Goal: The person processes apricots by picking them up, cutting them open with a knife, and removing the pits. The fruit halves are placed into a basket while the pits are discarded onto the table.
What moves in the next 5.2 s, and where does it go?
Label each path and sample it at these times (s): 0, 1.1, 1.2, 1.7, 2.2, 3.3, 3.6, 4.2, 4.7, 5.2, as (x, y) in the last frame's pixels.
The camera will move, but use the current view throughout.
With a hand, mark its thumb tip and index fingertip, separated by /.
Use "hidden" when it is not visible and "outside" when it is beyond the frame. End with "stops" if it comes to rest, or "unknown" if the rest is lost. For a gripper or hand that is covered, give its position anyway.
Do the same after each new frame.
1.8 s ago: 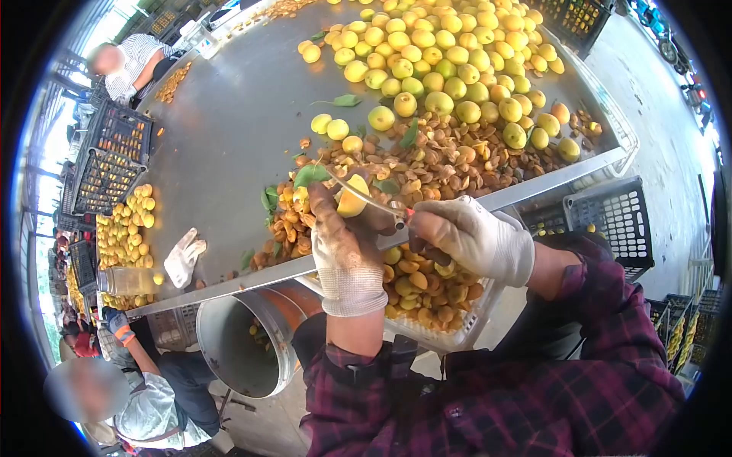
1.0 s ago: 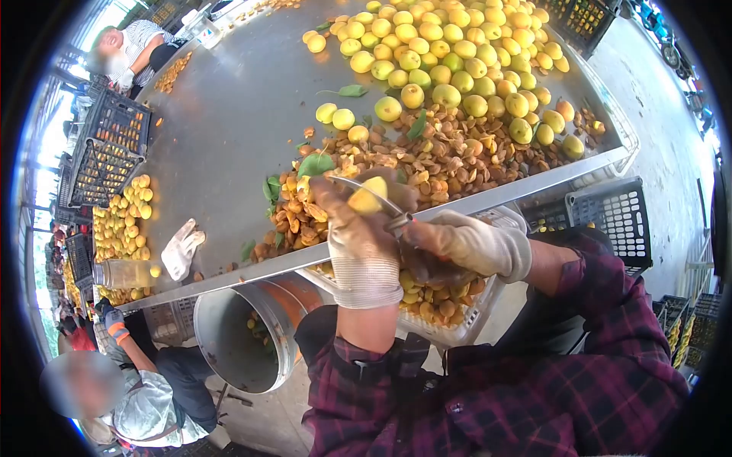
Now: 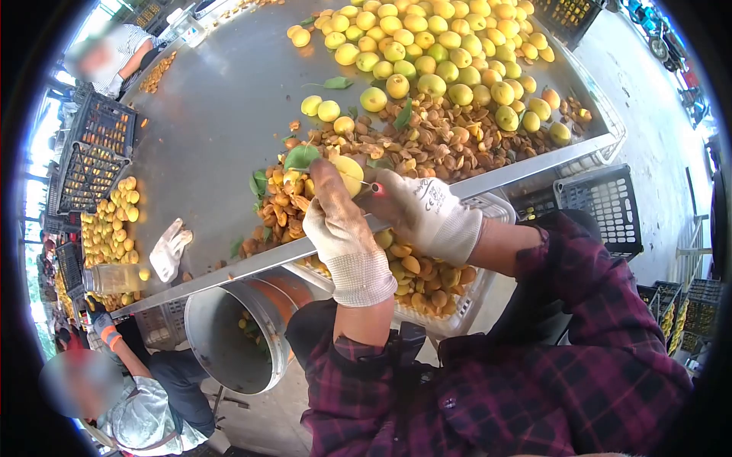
curved knife with red handle: (373, 186) (411, 161) (412, 167) (439, 156) (440, 159) (427, 153) (409, 174) (386, 205) (376, 189) (368, 212)
yellow apricot: (345, 176) (408, 190) (410, 194) (432, 182) (438, 198) (427, 181) (413, 184) (391, 189) (391, 181) (386, 195)
left hand: (311, 169)/(351, 168) (397, 196)/(388, 178) (394, 217)/(390, 180) (417, 177)/(413, 185) (412, 175)/(420, 193) (415, 182)/(416, 168) (385, 178)/(394, 164) (368, 190)/(377, 176) (367, 184)/(385, 168) (366, 188)/(391, 167)
right hand: (372, 212)/(377, 191) (416, 214)/(408, 175) (423, 218)/(413, 179) (436, 200)/(432, 184) (430, 228)/(419, 190) (430, 198)/(438, 167) (405, 201)/(416, 171) (384, 222)/(395, 183) (390, 212)/(392, 164) (387, 217)/(388, 186)

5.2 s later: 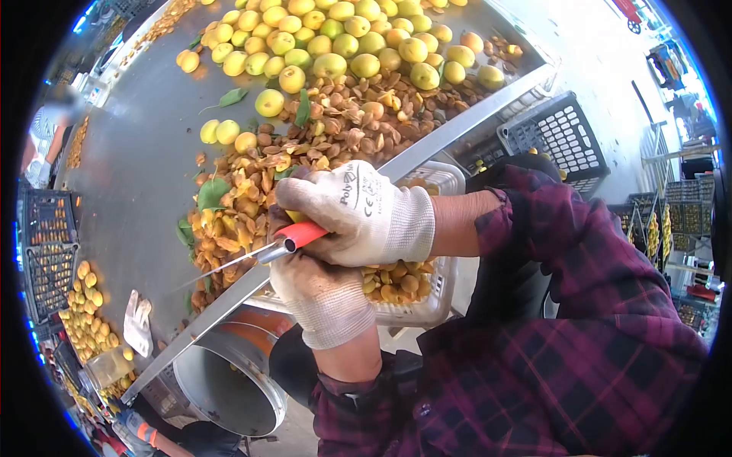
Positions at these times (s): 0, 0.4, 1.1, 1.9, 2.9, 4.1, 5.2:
curved knife with red handle: (278, 244) (287, 254) (308, 141) (286, 159) (364, 242) (359, 233) (350, 225)
yellow apricot: (294, 216) (305, 225) (323, 200) (312, 201) (330, 222) (332, 215) (317, 210)
left hand: (270, 216)/(293, 180) (275, 207)/(306, 179) (306, 220)/(299, 189) (324, 218)/(302, 199) (332, 241)/(314, 235) (329, 232)/(319, 227) (315, 214)/(312, 221)
right hand: (302, 241)/(290, 208) (314, 248)/(295, 213) (337, 209)/(309, 193) (313, 197)/(309, 179) (374, 262)/(379, 239) (366, 255)/(374, 243) (353, 247)/(370, 240)

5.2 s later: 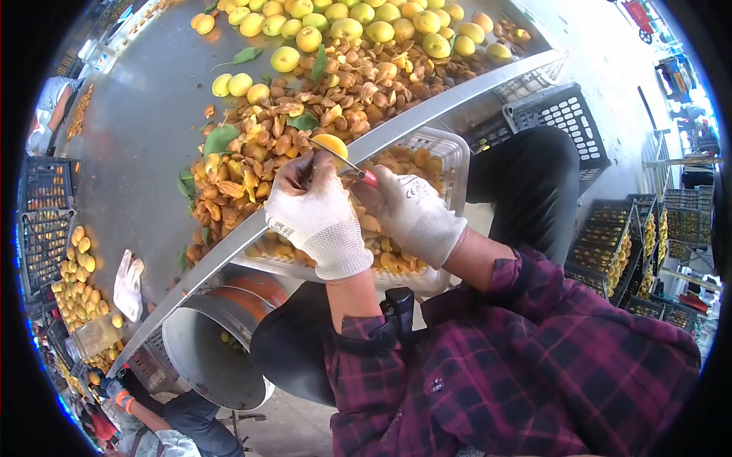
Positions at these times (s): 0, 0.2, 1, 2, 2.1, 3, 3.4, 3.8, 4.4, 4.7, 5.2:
curved knife with red handle: (359, 173) (380, 182) (398, 146) (401, 146) (401, 144) (321, 158) (299, 139) (321, 126) (315, 152) (307, 151) (313, 158)
yellow apricot: (329, 149) (348, 154) (370, 121) (376, 126) (375, 126) (283, 149) (283, 130) (279, 137) (279, 147) (279, 152) (273, 145)
left hand: (328, 152)/(324, 160) (338, 157)/(336, 165) (381, 137)/(353, 114) (391, 159)/(380, 149) (391, 155)/(383, 145) (227, 124)/(282, 118) (225, 108)/(285, 100) (202, 140)/(271, 101) (234, 136)/(274, 115) (237, 141)/(273, 124) (215, 131)/(275, 111)
right hand: (361, 193)/(377, 190) (377, 202)/(391, 195) (396, 158)/(398, 181) (405, 168)/(416, 163) (406, 162)/(420, 162) (331, 176)/(353, 166) (306, 133)/(351, 198) (325, 136)/(341, 158) (315, 172)/(337, 187) (312, 161)/(342, 213) (311, 175)/(327, 184)

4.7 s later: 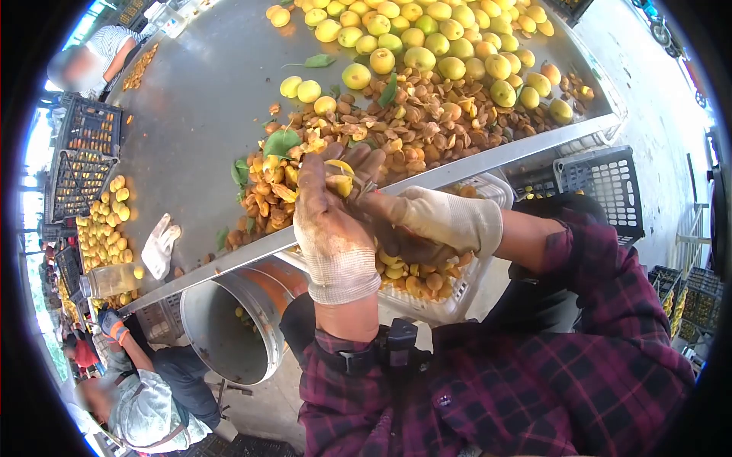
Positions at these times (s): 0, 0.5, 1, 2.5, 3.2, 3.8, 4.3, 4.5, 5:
curved knife with red handle: (365, 186) (369, 191) (353, 199) (395, 97) (351, 215) (462, 121) (296, 79) (304, 82) (322, 101)
small orange-yellow apricot: (325, 106) (325, 106) (325, 106) (325, 106) (325, 106) (325, 106) (325, 106) (325, 103) (324, 150)
left hand: (301, 161)/(337, 148) (284, 154)/(342, 140) (265, 161)/(334, 148) (390, 186)/(367, 136) (341, 194)/(338, 175) (332, 175)/(324, 155) (290, 168)/(304, 152) (273, 178)/(287, 158) (317, 175)/(309, 147)
right hand: (368, 199)/(384, 247) (363, 210)/(375, 215) (354, 209)/(386, 268) (404, 157)/(392, 134) (368, 234)/(336, 205) (461, 177)/(456, 164) (314, 104)/(337, 90) (323, 111)/(335, 91) (331, 171)/(322, 126)

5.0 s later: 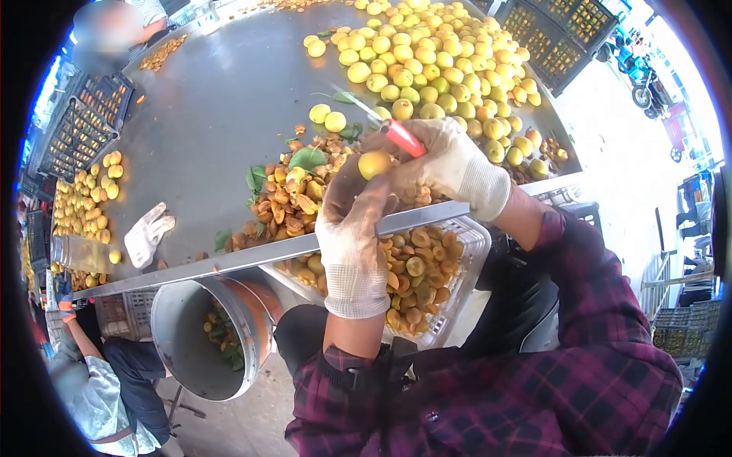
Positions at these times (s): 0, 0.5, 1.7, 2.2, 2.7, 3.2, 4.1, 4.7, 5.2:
curved knife with red handle: (385, 125) (315, 85) (427, 63) (402, 83) (390, 114) (420, 189) (389, 200) (393, 197) (384, 210)
small orange-yellow apricot: (374, 165) (374, 131) stops
yellow apricot with brown stem spot: (401, 110) (401, 110) (401, 110) (402, 109) (381, 155) (339, 174) (358, 179) (367, 181) (349, 188)
left hand: (371, 180)/(359, 160) (363, 180)/(354, 163) (354, 183)/(359, 168) (365, 177)/(370, 164) (372, 170)/(358, 147) (334, 190)/(327, 141) (348, 178)/(362, 163) (374, 176)/(373, 170) (341, 178)/(338, 171)
right hand: (383, 179)/(375, 145) (325, 109)/(347, 97) (418, 89)/(422, 88) (408, 104)/(421, 94) (398, 157)/(391, 128) (434, 206)/(426, 233) (399, 215)/(393, 233) (393, 219)/(393, 197) (387, 229)/(392, 222)

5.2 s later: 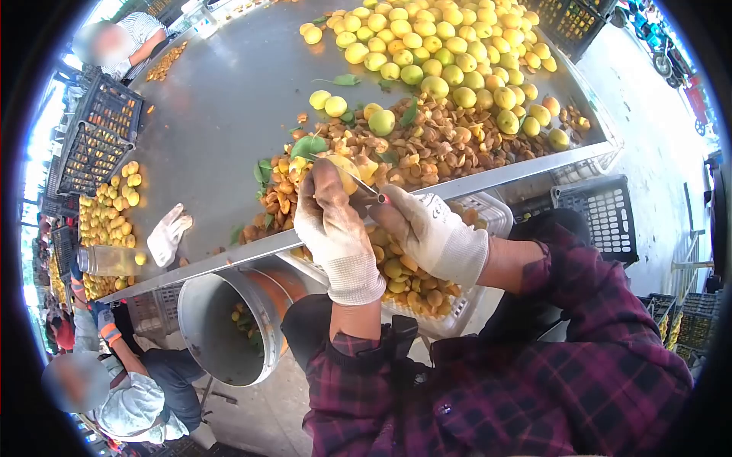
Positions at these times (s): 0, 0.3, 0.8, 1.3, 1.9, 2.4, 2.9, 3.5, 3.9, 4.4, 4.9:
curved knife with red handle: (375, 195) (379, 203) (384, 186) (377, 203) (381, 206) (391, 211) (389, 213) (395, 218) (400, 220) (400, 213) (393, 221)
yellow apricot with brown stem spot: (341, 175) (359, 183) (345, 176) (347, 184) (346, 190) (354, 195) (359, 201) (356, 201) (372, 207) (375, 205) (369, 214)
left hand: (318, 169)/(326, 159) (341, 162)/(357, 189) (356, 169)/(342, 162) (322, 170)/(349, 182) (323, 179)/(352, 191) (346, 180)/(354, 177) (330, 187)/(359, 190) (363, 184)/(367, 185) (369, 188)/(378, 194) (360, 182)/(379, 197) (351, 187)/(374, 204)
right hand: (378, 215)/(385, 207) (381, 221)/(386, 206) (384, 206)/(383, 207) (375, 219)/(374, 204) (380, 224)/(383, 239) (387, 230)/(388, 223) (384, 233)/(380, 222) (394, 236)/(399, 232) (394, 240)/(390, 235) (396, 232)/(399, 232) (386, 235)/(375, 237)

